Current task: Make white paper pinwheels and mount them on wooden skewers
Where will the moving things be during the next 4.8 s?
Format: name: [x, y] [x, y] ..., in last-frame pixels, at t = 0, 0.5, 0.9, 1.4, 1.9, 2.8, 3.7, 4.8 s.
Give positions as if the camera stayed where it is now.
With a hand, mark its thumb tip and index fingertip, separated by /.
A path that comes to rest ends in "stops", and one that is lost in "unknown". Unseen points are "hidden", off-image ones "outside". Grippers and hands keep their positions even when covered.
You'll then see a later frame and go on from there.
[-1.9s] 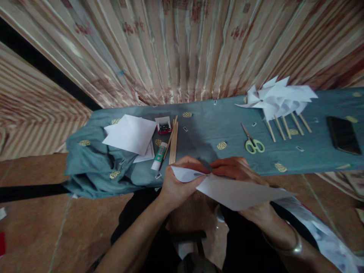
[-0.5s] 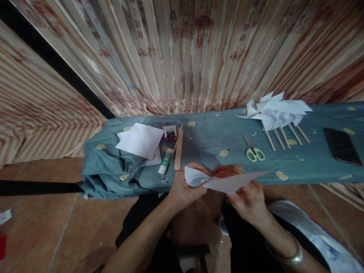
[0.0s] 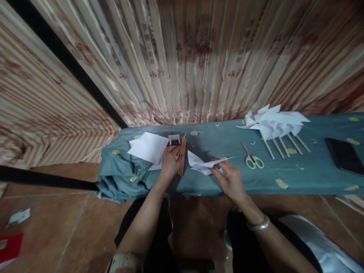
white paper pinwheel: [205, 165] [205, 168] [209, 169] [224, 177] [228, 174] [228, 171] [230, 171] [227, 162]
wooden skewer: [180, 149] [182, 147] [192, 139] [206, 155] [215, 162] [217, 165] [218, 166] [210, 170]
left hand: [181, 154]/[183, 147] [180, 152]/[182, 150] [185, 149]/[188, 145] [199, 165]/[201, 162] [201, 171]/[204, 172] [201, 172]/[205, 170] [202, 171]/[205, 171] [205, 174]/[210, 172]
right hand: [211, 167]/[209, 166] [211, 170]/[208, 169] [218, 172]/[214, 169] [232, 179]/[226, 171] [236, 172]/[230, 165] [239, 169]/[232, 161] [239, 169]/[232, 160] [238, 163]/[233, 160]

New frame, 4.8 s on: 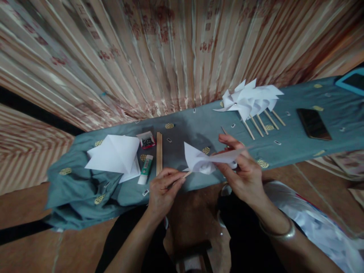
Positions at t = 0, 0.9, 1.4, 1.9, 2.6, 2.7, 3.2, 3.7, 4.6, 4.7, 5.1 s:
white paper pinwheel: [206, 159] [205, 154] [205, 152] [208, 154] [212, 152] [212, 150] [197, 129] [195, 126] [196, 126] [196, 126] [200, 126]
wooden skewer: [187, 174] [191, 169] [192, 169] [194, 169] [196, 168] [196, 167] [189, 155] [190, 153] [190, 157] [191, 157] [193, 157]
left hand: [184, 178]/[188, 174] [187, 175]/[189, 172] [188, 176]/[190, 173] [190, 179]/[193, 171] [189, 180]/[190, 178] [189, 180]/[189, 177] [190, 169]/[188, 165] [194, 165]/[191, 162] [194, 167]/[191, 164] stops
right hand: [218, 160]/[211, 157] [209, 155]/[210, 150] [209, 155]/[210, 154] [212, 155]/[211, 152] [218, 155]/[216, 151] [219, 151]/[216, 147] [238, 133]/[235, 138] [204, 146]/[204, 141] [206, 144]/[204, 149] [217, 138]/[213, 144] [221, 136]/[222, 130]

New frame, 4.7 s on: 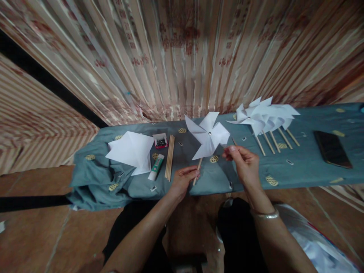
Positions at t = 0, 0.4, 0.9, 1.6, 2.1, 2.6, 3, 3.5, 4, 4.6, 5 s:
white paper pinwheel: [209, 133] [213, 134] [213, 134] [218, 132] [216, 131] [215, 130] [214, 130] [215, 131] [217, 132] [218, 133] [219, 135]
wooden skewer: [200, 162] [203, 162] [203, 161] [209, 158] [209, 157] [209, 157] [208, 156] [208, 159] [208, 160] [209, 162] [210, 163]
left hand: [203, 172]/[200, 168] [204, 173]/[201, 169] [205, 172]/[202, 169] [212, 170]/[208, 166] [212, 170]/[208, 166] [212, 169]/[208, 165] [213, 169]/[208, 165] [212, 170]/[209, 165] [212, 171]/[208, 167] [212, 174]/[209, 168] [212, 174]/[209, 170]
right hand: [229, 147]/[224, 152] [232, 146]/[233, 141] [230, 146]/[230, 142] [234, 146]/[234, 144] [232, 146]/[230, 148] [226, 148]/[226, 154] [222, 149]/[223, 157] [218, 152]/[219, 160] [211, 154]/[215, 164] [244, 141]/[242, 141] [237, 143]/[238, 139]

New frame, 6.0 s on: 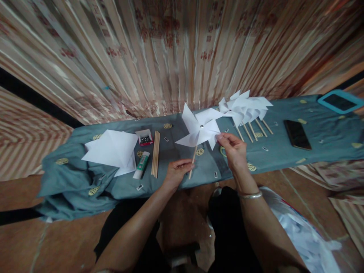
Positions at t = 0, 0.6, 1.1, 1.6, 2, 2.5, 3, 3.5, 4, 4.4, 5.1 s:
right hand: [217, 136]/[218, 136] [216, 137]/[216, 138] [215, 137]/[215, 138] [214, 139]/[214, 140] [215, 140]/[215, 141] [214, 141]/[215, 143] [211, 142]/[213, 144] [208, 144]/[210, 148] [204, 145]/[208, 153] [216, 140]/[214, 150] [224, 133]/[223, 129]

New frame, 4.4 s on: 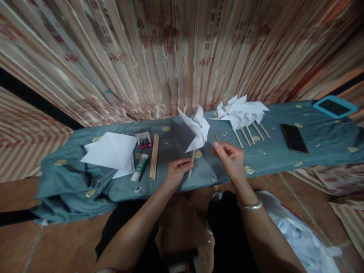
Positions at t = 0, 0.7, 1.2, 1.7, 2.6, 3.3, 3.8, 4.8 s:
right hand: [214, 143]/[212, 152] [222, 136]/[220, 132] [218, 140]/[216, 141] [211, 142]/[212, 147] [202, 147]/[203, 155] [198, 149]/[198, 154] [196, 149]/[196, 152] [225, 137]/[225, 130]

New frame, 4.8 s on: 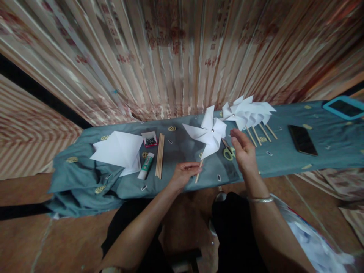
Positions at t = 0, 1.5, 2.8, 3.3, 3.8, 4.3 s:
white paper pinwheel: [212, 130] [208, 129] [203, 125] [205, 126] [206, 126] [209, 123]
wooden skewer: [202, 159] [200, 157] [198, 152] [199, 153] [200, 155] [205, 155]
left hand: [205, 169]/[202, 165] [203, 167]/[199, 164] [202, 164]/[198, 161] [203, 164]/[199, 161] [206, 164]/[201, 161] [209, 163]/[205, 159]
right hand: [232, 137]/[231, 130] [226, 137]/[226, 135] [210, 147]/[210, 153] [203, 150]/[202, 157] [200, 152]/[201, 158] [204, 149]/[204, 156]

